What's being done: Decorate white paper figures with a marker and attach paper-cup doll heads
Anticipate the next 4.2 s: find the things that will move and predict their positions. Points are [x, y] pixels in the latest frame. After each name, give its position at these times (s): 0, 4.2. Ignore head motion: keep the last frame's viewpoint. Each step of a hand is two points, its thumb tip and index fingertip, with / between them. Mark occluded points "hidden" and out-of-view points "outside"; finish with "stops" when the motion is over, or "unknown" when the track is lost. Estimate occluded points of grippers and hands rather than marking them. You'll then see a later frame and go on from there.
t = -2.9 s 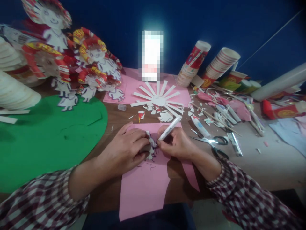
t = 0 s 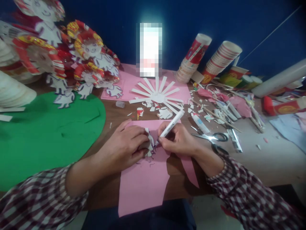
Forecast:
white marker with purple tip: [171, 126] outside
left hand: [145, 147]/[148, 144] [142, 163]/[148, 153]
right hand: [160, 140]/[161, 140] [172, 189]/[164, 173]

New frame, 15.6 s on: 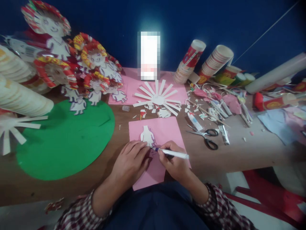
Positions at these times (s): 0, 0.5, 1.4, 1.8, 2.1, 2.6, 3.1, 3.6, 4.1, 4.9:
white marker with purple tip: [172, 153] [173, 152] [173, 151] [170, 151] [170, 151] [170, 151] [170, 152] [171, 152] [176, 151] [183, 144]
left hand: [147, 156]/[150, 148] [147, 156]/[150, 148] [147, 156]/[149, 149] [148, 156]/[149, 149] [148, 156]/[149, 149] [148, 156]/[150, 149] [147, 156]/[150, 149] [147, 156]/[149, 149] [147, 156]/[149, 149] [143, 132]/[143, 130]
right hand: [160, 150]/[161, 152] [162, 149]/[163, 151] [161, 148]/[161, 148] [160, 148]/[158, 148] [159, 148]/[158, 147] [159, 148]/[158, 148] [159, 149]/[158, 150] [159, 150]/[159, 151] [163, 149]/[164, 150] [169, 144]/[169, 142]

